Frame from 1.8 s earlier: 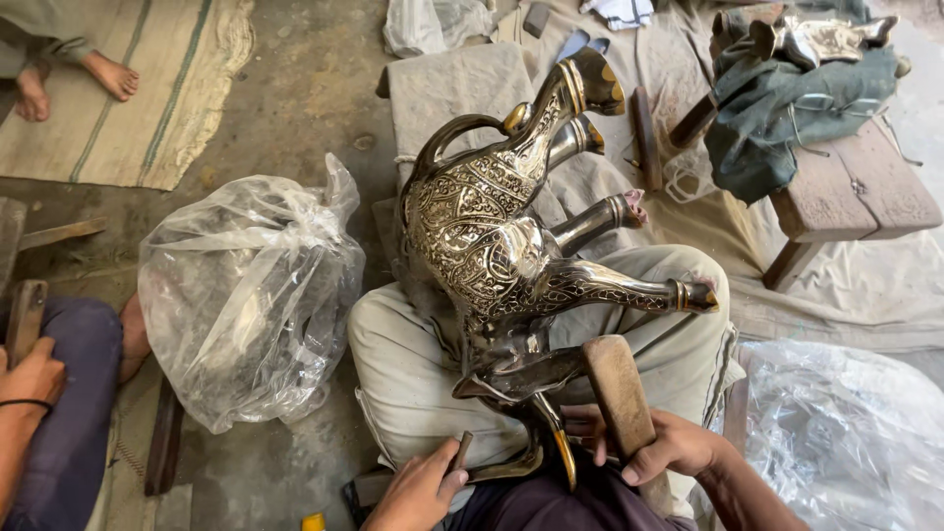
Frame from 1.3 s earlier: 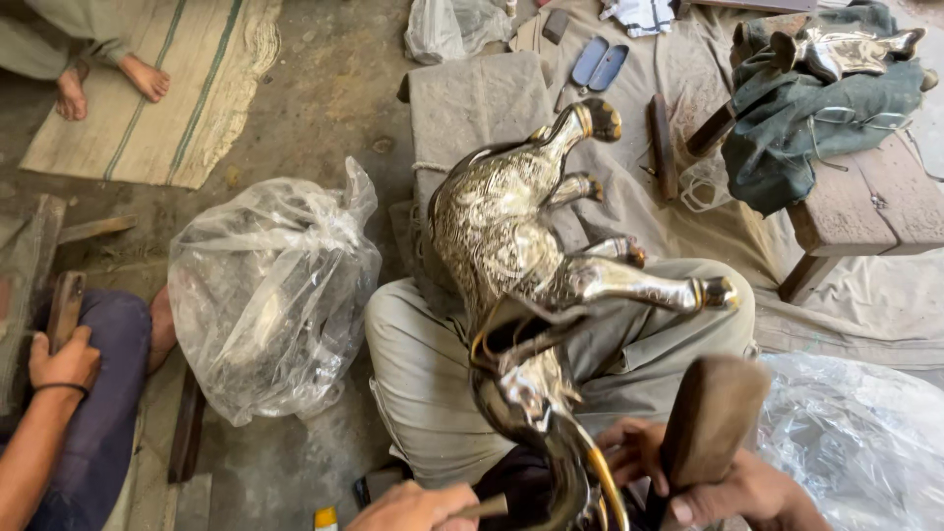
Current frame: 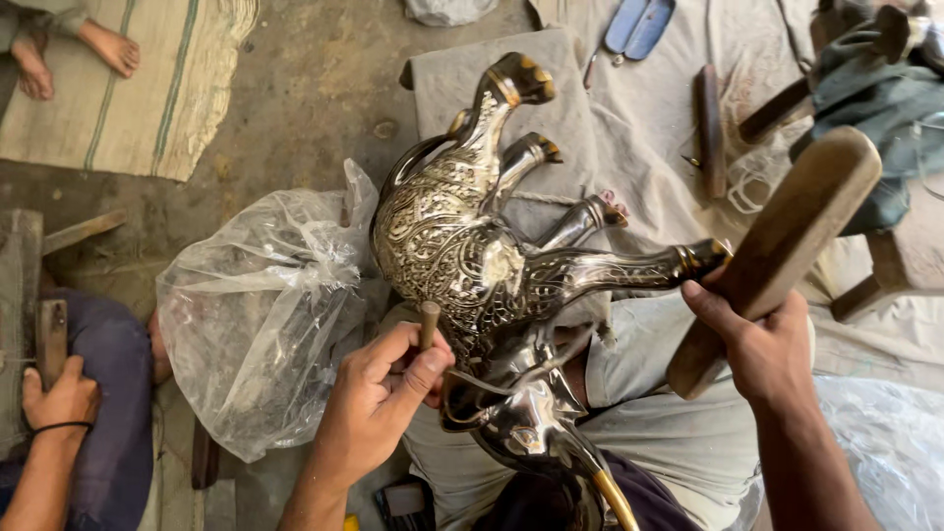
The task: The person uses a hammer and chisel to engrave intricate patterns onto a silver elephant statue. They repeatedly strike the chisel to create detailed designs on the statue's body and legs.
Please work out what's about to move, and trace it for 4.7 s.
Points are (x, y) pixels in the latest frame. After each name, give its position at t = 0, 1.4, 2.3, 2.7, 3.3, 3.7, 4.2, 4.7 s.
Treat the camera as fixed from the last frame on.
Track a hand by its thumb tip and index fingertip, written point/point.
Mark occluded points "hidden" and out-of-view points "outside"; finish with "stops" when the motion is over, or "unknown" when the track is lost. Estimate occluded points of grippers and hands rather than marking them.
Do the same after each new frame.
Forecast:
large engraved silver elephant statue: (479, 273) (485, 274) (499, 290) stops
flat wooden mallet stick: (767, 265) (764, 226) (663, 146) (644, 153) (635, 193) (674, 131) (656, 154) (648, 188)
small chisel: (428, 336) (417, 214) (512, 224) (509, 218) (512, 225) (514, 218) (513, 224) (516, 229)
left hand: (438, 350)/(442, 349) (448, 225)/(429, 199) (529, 239)/(518, 209) (528, 238)/(513, 220) (529, 236)/(519, 207) (528, 238)/(518, 215) (528, 243)/(520, 213) (532, 246)/(524, 217)
right hand: (692, 288)/(705, 286) (741, 303)/(773, 258) (683, 227)/(684, 175) (686, 191)/(678, 149) (690, 200)/(670, 164) (684, 201)/(687, 162) (692, 210)/(689, 175) (683, 232)/(686, 193)

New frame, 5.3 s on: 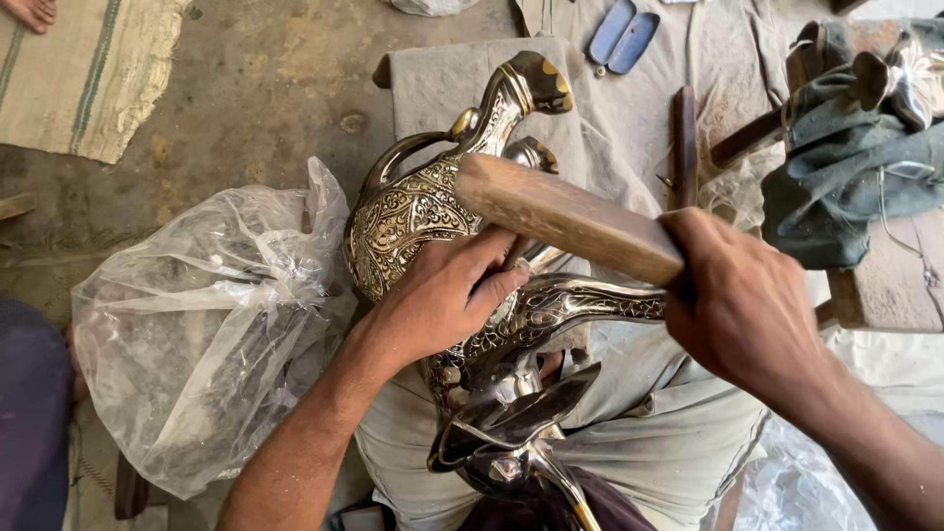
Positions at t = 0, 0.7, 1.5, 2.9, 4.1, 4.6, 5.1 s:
flat wooden mallet stick: (627, 243) (646, 247) (676, 259) (647, 241) (624, 238) (619, 209) (649, 240)
small chisel: (510, 260) (517, 259) (518, 257) hidden (435, 304) (460, 265) (458, 275)
left hand: (524, 271)/(518, 240) (527, 273)/(526, 238) (528, 280)/(537, 243) (488, 287)/(473, 255) (483, 282)/(475, 261) (480, 282)/(472, 258) (470, 279)/(462, 267)
right hand: (680, 277)/(681, 235) (684, 282)/(698, 242) (698, 308)/(709, 260) (696, 248)/(675, 170) (675, 249)/(659, 175) (685, 243)/(660, 170) (729, 263)/(704, 202)

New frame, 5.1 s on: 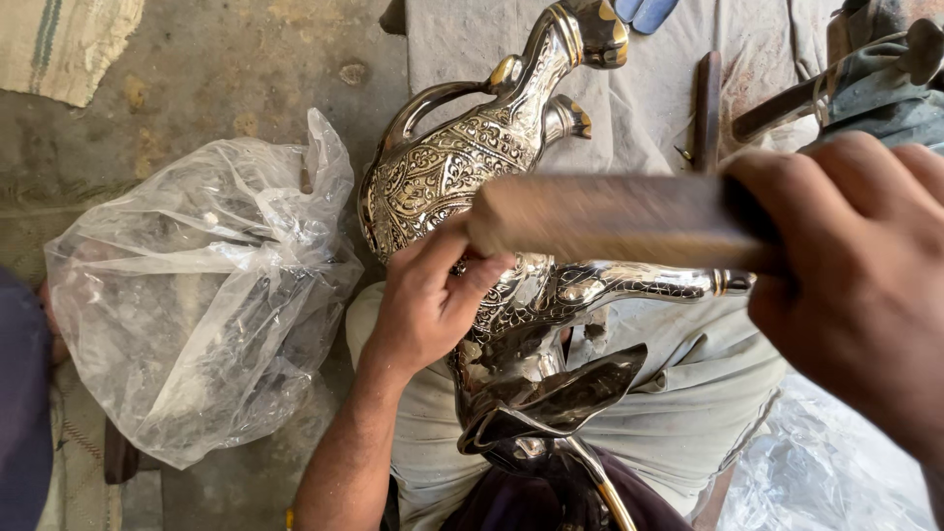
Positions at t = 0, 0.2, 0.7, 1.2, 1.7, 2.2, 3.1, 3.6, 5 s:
large engraved silver elephant statue: (494, 277) (494, 264) (480, 284) (501, 257) (505, 270) (502, 282) stops
flat wooden mallet stick: (693, 224) (841, 222) (773, 300) (800, 252) (787, 248) (759, 154) (748, 152) (740, 112) (724, 93)
small chisel: (484, 254) (334, 294) (456, 457) (475, 436) (476, 203) (548, 179) (534, 172) (536, 168) (528, 168)
left hand: (498, 259)/(488, 246) (373, 293)/(356, 270) (475, 477)/(466, 442) (498, 461)/(485, 424) (503, 235)/(491, 207) (555, 214)/(542, 162) (540, 215)/(524, 171) (540, 213)/(522, 169) (534, 209)/(528, 169)
right hand: (778, 251)/(762, 186) (782, 283)/(827, 243) (729, 328)/(750, 305) (733, 280)/(760, 266) (756, 292)/(808, 248) (742, 225)/(782, 143) (756, 185)/(737, 130) (745, 182)/(747, 113) (747, 165)/(720, 114)

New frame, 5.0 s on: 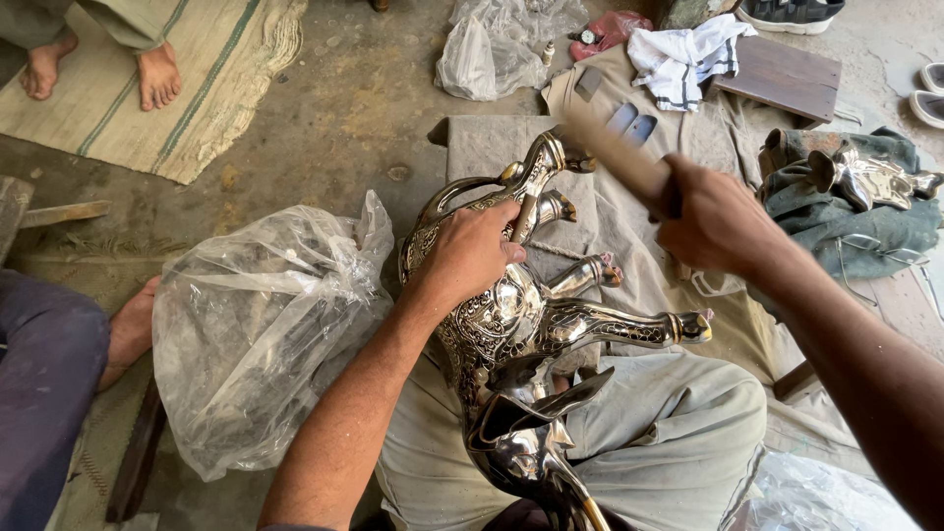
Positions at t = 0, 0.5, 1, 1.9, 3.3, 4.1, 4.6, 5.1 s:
flat wooden mallet stick: (656, 184) (678, 214) (661, 182) (651, 179) (635, 154) (670, 183) (654, 180) (607, 178)
small chisel: (521, 224) (519, 228) (509, 226) (508, 230) (502, 236) (495, 243) (491, 247) (486, 252)
left hand: (524, 252)/(521, 226) (525, 255)/(518, 229) (522, 253)/(509, 226) (519, 259)/(509, 235) (519, 257)/(500, 235) (513, 259)/(495, 245) (513, 267)/(490, 259) (511, 268)/(489, 262)
right hand: (680, 233)/(657, 199) (679, 227)/(654, 189) (676, 211)/(656, 184) (669, 210)/(649, 176) (672, 189)/(643, 158) (654, 181)/(633, 161) (639, 177)/(620, 157) (630, 181)/(613, 155)

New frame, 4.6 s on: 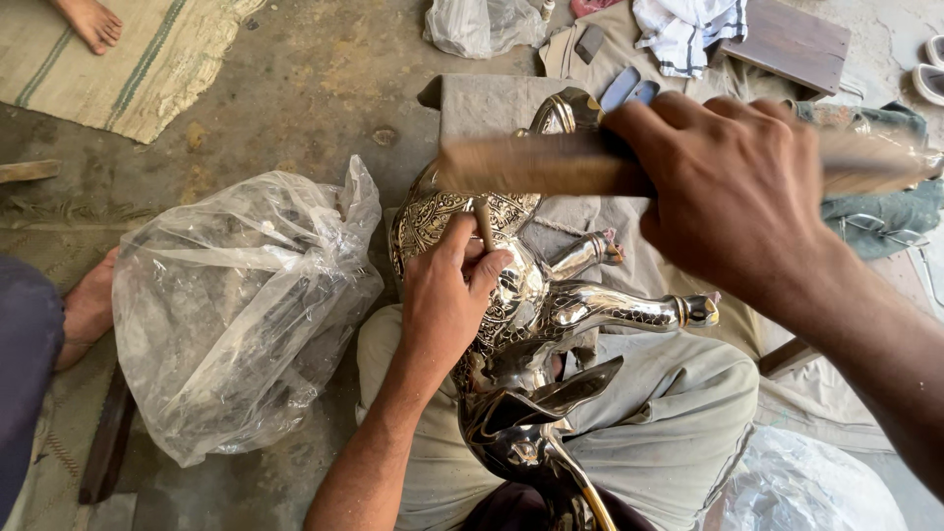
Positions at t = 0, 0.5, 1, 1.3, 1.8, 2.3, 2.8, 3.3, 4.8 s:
flat wooden mallet stick: (671, 165) (621, 161) (602, 153) (684, 179) (687, 178) (659, 172) (637, 189) (586, 216) (550, 248)
small chisel: (485, 232) (481, 237) (476, 238) (482, 245) (483, 252) (476, 259) (474, 266) (475, 284) hidden
left hand: (509, 254)/(484, 245) (508, 256)/(483, 249) (505, 255)/(483, 247) (503, 256)/(484, 254) (504, 258)/(483, 264) (500, 265)/(484, 271) (499, 268)/(483, 273) (499, 271)/(484, 274) (486, 291)/(479, 299)
right hand: (655, 161)/(634, 138) (647, 165)/(629, 136) (637, 161)/(615, 138) (634, 169)/(614, 136) (628, 166)/(589, 139) (606, 179)/(586, 158) (611, 199)/(580, 163) (596, 216)/(573, 179) (590, 209)/(592, 188)

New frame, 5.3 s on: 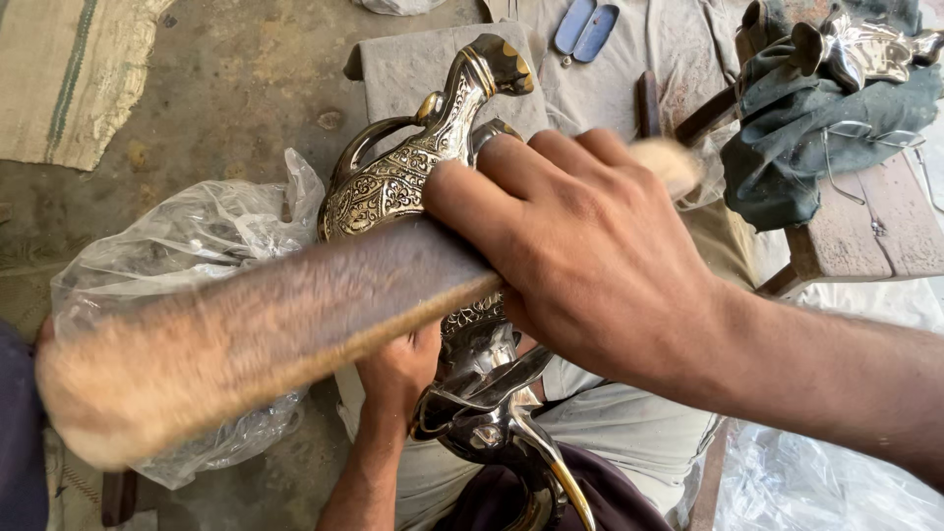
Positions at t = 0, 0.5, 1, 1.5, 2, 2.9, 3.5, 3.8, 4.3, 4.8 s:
flat wooden mallet stick: (428, 273) (420, 302) (453, 320) (606, 279) (722, 388) (712, 369) (791, 285) (692, 200) (656, 192) (663, 182)
small chisel: hidden hidden hidden (338, 339) (422, 370) (444, 392) (486, 233) (492, 231) (502, 231) (513, 232)
left hand: (433, 294)/(431, 300) (430, 310)/(429, 324) (461, 290)/(454, 279) (393, 317)/(371, 312) (438, 364)/(443, 355) (459, 395)/(461, 391) (505, 254)/(488, 217) (506, 248)/(494, 220) (516, 252)/(501, 217) (520, 261)/(509, 226)
right hand: (467, 221)/(457, 196) (468, 261)/(470, 225) (446, 280)/(464, 252) (630, 255)/(630, 215) (688, 389)/(704, 382) (683, 376)/(701, 366) (726, 334)/(764, 310) (686, 251)/(713, 186) (675, 248)/(676, 195) (674, 257)/(672, 201)

